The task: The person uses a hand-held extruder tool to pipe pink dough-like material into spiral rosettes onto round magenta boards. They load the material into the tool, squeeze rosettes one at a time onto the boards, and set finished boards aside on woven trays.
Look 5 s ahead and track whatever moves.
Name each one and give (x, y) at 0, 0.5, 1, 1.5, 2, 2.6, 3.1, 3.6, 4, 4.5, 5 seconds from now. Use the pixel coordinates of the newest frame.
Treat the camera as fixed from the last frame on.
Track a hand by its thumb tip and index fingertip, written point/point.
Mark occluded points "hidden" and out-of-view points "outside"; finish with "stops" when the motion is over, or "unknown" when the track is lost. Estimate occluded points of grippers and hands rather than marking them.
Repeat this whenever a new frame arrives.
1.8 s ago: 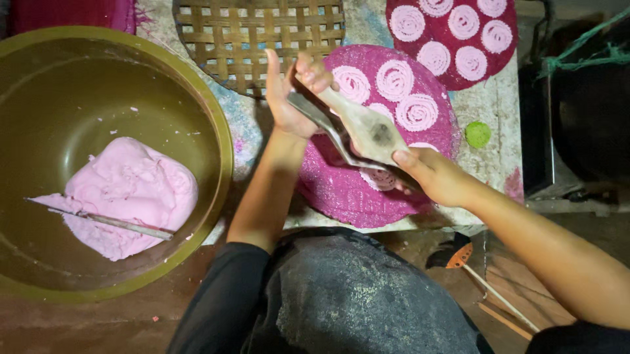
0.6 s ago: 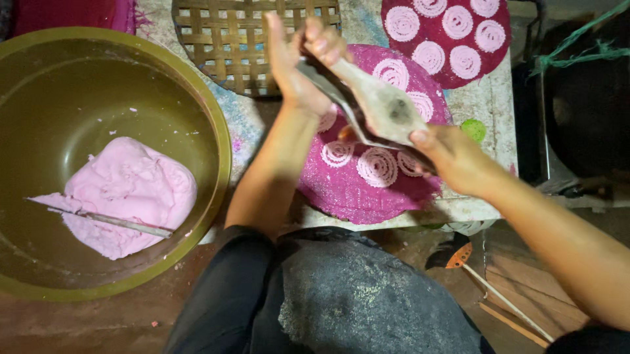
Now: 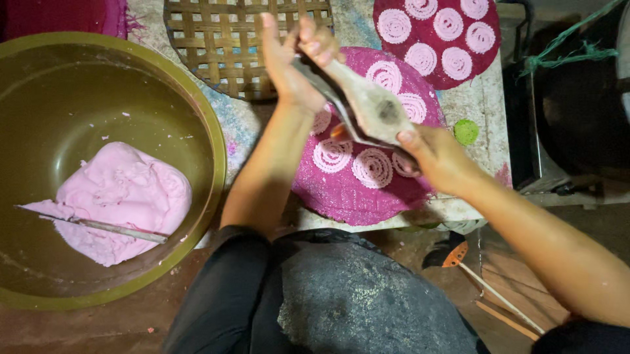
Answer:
hand-held dough extruder press: (374, 113) (382, 140) (406, 134) (451, 147) (358, 153) (349, 134) (357, 124) (358, 118) (380, 123) (362, 146) (380, 193)
pink dough rosette: (333, 154) (333, 154) (336, 153) (286, 165) hidden hidden hidden hidden hidden hidden hidden
left hand: (261, 15)/(302, 42) (294, 48)/(326, 70) (330, 168)/(334, 137) (282, 173)/(284, 151) (245, 89)/(289, 84) (237, 72)/(270, 94) (239, 52)/(270, 76) (243, 43)/(272, 64) (273, 52)/(299, 71) (261, 72)/(285, 90) (291, 112)/(308, 129)
right hand: (405, 132)/(399, 153) (421, 161)/(417, 194) (437, 166)/(407, 175) (476, 185)/(435, 169) (401, 148)/(403, 184) (380, 139)/(383, 142) (391, 130)/(393, 132) (391, 124)/(397, 141) (416, 127)/(419, 140) (397, 152)/(394, 161) (417, 202)/(403, 215)

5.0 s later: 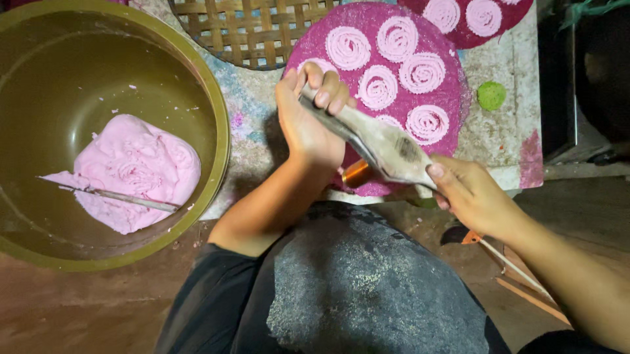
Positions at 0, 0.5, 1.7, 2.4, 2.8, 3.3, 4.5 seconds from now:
hand-held dough extruder press: (392, 152) (417, 107) (487, 132) (481, 146) (496, 152) stops
round magenta mat with pink rosettes: (374, 98) (374, 98) (374, 98) (374, 98) (375, 102) (372, 100) outside
left hand: (295, 70)/(313, 87) (352, 24)/(381, 21) (349, 107)/(358, 104) (294, 100)/(287, 86) (296, 90)/(287, 70) (291, 84)/(293, 70) outside
right hand: (434, 166)/(420, 182) (451, 132)/(446, 155) (503, 177)/(463, 176) (471, 172)/(494, 177) (464, 108)/(477, 96) (458, 83)/(463, 78) outside

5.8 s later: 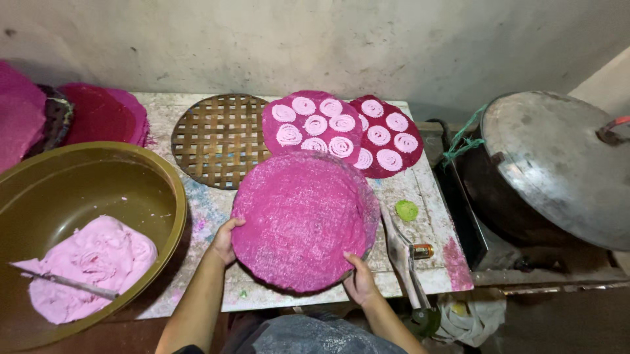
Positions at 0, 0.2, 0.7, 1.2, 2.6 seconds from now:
hand-held dough extruder press: (404, 252) (404, 252) (399, 251) (399, 228) (13, 273)
round tray stacked with magenta mats: (303, 221) (299, 235) (300, 239) (289, 235) (289, 235)
left hand: (249, 210)/(268, 207) (244, 229)/(261, 225) (239, 239)/(238, 228) (221, 284)/(220, 240) (76, 295)/(95, 282)
right hand: (344, 244)/(335, 232) (339, 261)/(329, 248) (381, 267)/(413, 247) (382, 256)/(415, 239) (85, 235)/(32, 199)

